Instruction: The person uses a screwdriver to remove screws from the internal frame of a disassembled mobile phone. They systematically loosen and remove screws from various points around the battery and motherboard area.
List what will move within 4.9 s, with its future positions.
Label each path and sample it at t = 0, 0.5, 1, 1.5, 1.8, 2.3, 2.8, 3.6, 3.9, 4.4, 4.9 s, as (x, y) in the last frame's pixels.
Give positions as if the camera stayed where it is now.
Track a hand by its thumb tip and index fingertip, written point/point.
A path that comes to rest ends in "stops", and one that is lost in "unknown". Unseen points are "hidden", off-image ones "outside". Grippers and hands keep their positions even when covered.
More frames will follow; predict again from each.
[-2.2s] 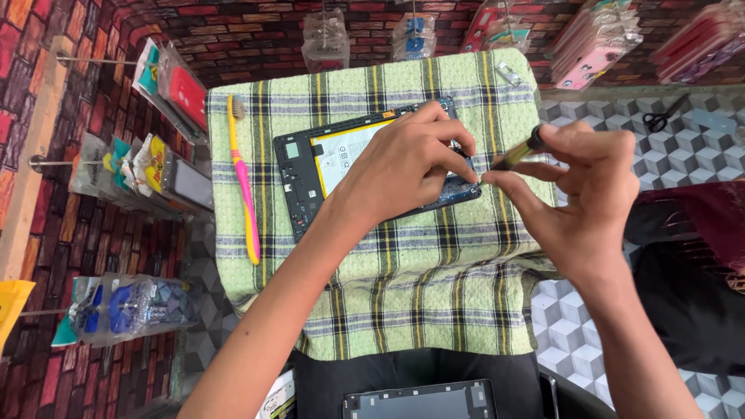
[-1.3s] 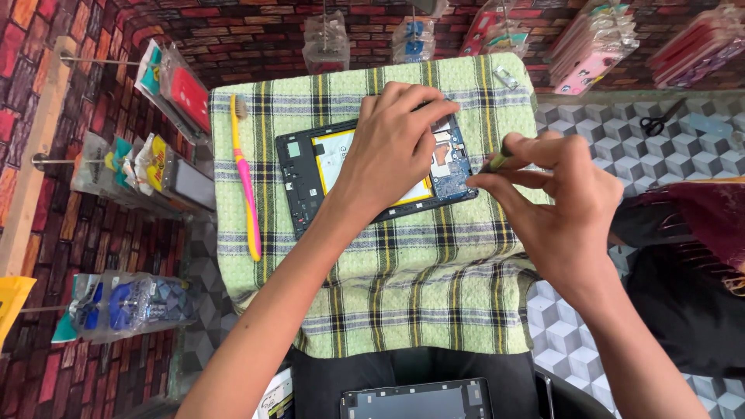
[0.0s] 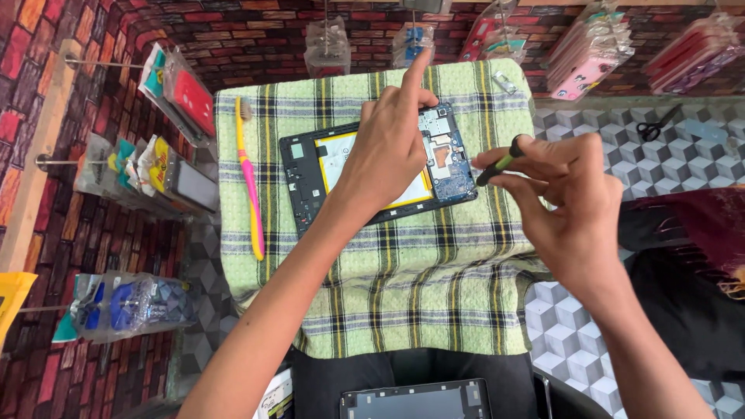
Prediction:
black and green precision screwdriver: (498, 165) (511, 167) (488, 170) (496, 157) (486, 134) (477, 57) (498, 59) (478, 68) (474, 68) (459, 60) (451, 59)
left hand: (409, 127)/(425, 50) (407, 133)/(429, 60) (402, 124)/(417, 67) (397, 125)/(417, 79) (392, 126)/(411, 80) (394, 128)/(413, 81) (403, 129)/(425, 103) (401, 129)/(419, 85) (401, 130)/(420, 86) (403, 130)/(418, 86) (397, 130)/(417, 92)
right hand: (503, 177)/(536, 156) (483, 166)/(550, 145) (485, 192)/(514, 163) (471, 167)/(525, 134) (481, 163)/(509, 88) (456, 82)/(522, 17) (474, 78)/(548, 31) (453, 89)/(519, 42) (449, 91)/(511, 43) (444, 94)/(487, 34) (432, 82)/(473, 12)

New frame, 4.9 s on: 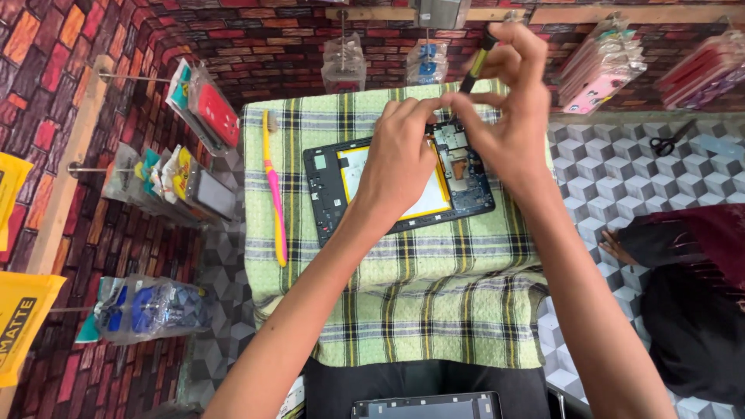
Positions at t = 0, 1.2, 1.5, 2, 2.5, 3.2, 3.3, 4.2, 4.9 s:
black and green precision screwdriver: (474, 71) (496, 78) stops
left hand: (416, 139)/(437, 102) (421, 137)/(441, 127) (421, 134)/(442, 124) (416, 135)/(436, 108) (419, 135)/(437, 95) (420, 138)/(438, 103) stops
right hand: (453, 93)/(499, 26) (475, 89)/(536, 45) (470, 93)/(538, 44) (477, 94)/(538, 49) (477, 97)/(537, 46) (479, 95)/(533, 46) (484, 98)/(536, 50) (481, 101)/(532, 56) (487, 87)/(537, 49)

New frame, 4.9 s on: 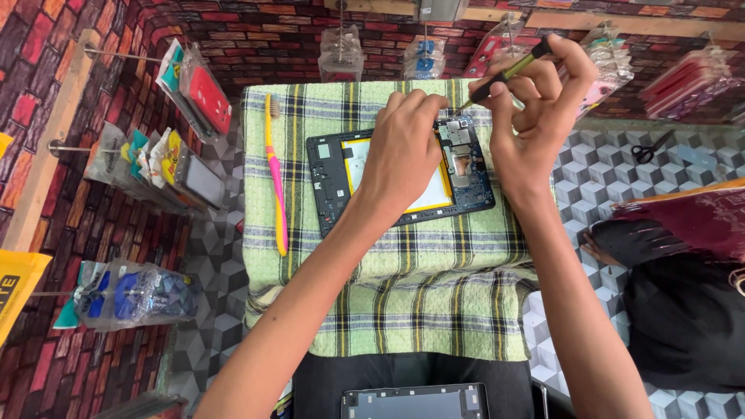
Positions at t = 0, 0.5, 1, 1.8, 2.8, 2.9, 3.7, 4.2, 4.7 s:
black and green precision screwdriver: (504, 76) (502, 77) (500, 72) (503, 72) (502, 77) (501, 77) (527, 81) (538, 80) (548, 77)
left hand: (427, 131)/(444, 104) (428, 132)/(443, 104) (427, 132)/(443, 103) (427, 133)/(443, 105) (425, 137)/(443, 108) (424, 137)/(442, 109) (455, 125)/(449, 122) (443, 122)/(452, 115) (462, 120)/(452, 117)
right hand: (495, 88)/(548, 51) (496, 89)/(544, 55) (483, 87)/(541, 44) (481, 86)/(546, 39) (485, 92)/(542, 49) (477, 91)/(545, 41) (513, 89)/(577, 59) (522, 88)/(595, 62) (528, 85)/(601, 58)

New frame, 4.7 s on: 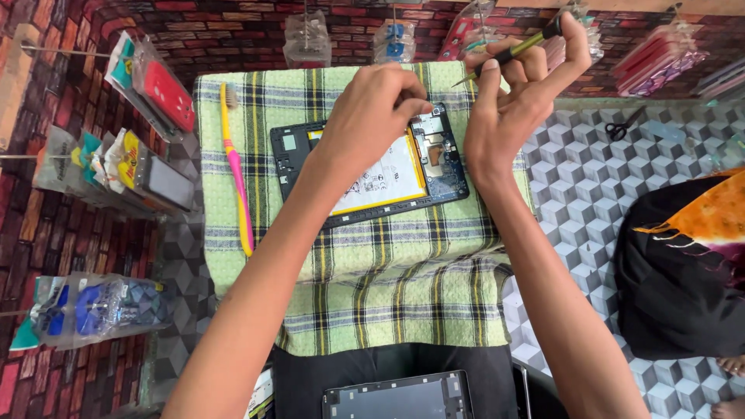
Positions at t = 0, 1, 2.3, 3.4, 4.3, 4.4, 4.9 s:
black and green precision screwdriver: (510, 54) (551, 50) (449, 67) (440, 69) (447, 59) stops
left hand: (427, 103)/(418, 101) (443, 76)/(454, 72) (405, 91)/(413, 76) (389, 83)/(395, 70) (393, 92)/(401, 79) stops
right hand: (492, 63)/(561, 30) (533, 55)/(614, 44) (434, 75)/(495, 41) (421, 76)/(472, 33) (428, 76)/(481, 27) (435, 80)/(483, 37) (435, 80)/(481, 39)

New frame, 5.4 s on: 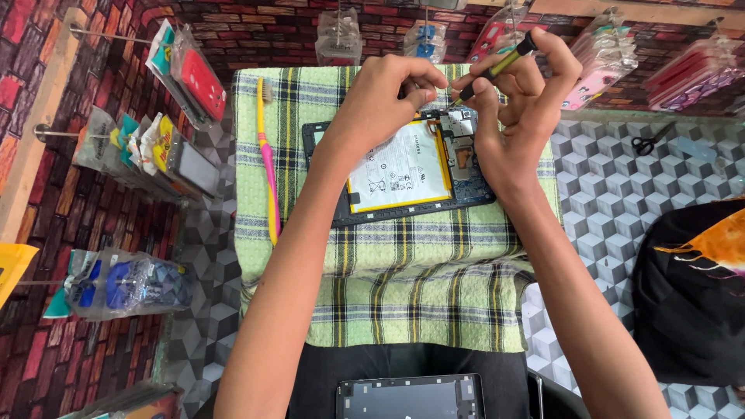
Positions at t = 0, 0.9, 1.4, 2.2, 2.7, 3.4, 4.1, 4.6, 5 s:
left hand: (434, 93)/(442, 81) (438, 93)/(446, 80) (425, 107)/(445, 87) stops
right hand: (480, 79)/(532, 45) (470, 89)/(524, 49) (480, 80)/(531, 41) (469, 79)/(538, 30) (471, 78)/(537, 39) (471, 82)/(535, 34) (471, 74)/(538, 34) (471, 79)/(537, 39) (470, 79)/(531, 33)

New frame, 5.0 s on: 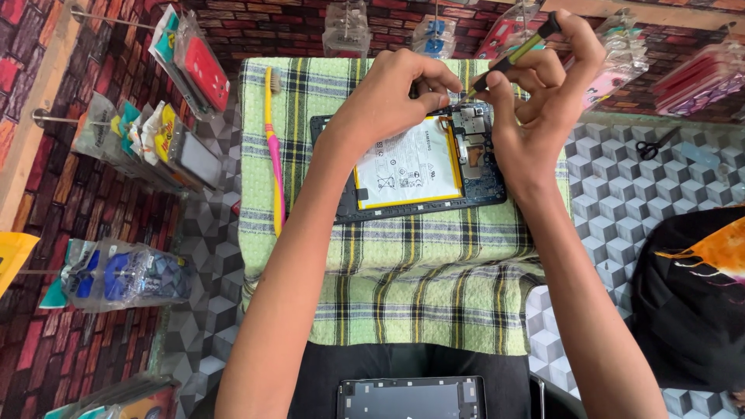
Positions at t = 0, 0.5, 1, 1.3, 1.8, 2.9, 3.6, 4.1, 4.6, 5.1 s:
black and green precision screwdriver: (511, 61) (509, 64) (512, 56) (510, 59) (527, 60) (574, 53) (557, 55) (554, 55) (564, 53) (565, 55)
left hand: (449, 99)/(457, 83) (448, 98)/(457, 83) (444, 100)/(455, 84) (445, 100)/(455, 85) (450, 102)/(459, 94) (466, 94)/(457, 87) (461, 100)/(458, 101) (462, 96)/(464, 87) (486, 77)/(473, 76) (465, 106)/(460, 103)
right hand: (492, 75)/(560, 29) (495, 79)/(560, 36) (499, 97)/(558, 45) (486, 81)/(564, 21) (507, 82)/(586, 33) (546, 75)/(640, 36) (531, 69)/(615, 32) (531, 75)/(613, 32) (535, 66)/(621, 33) (538, 67)/(626, 31)

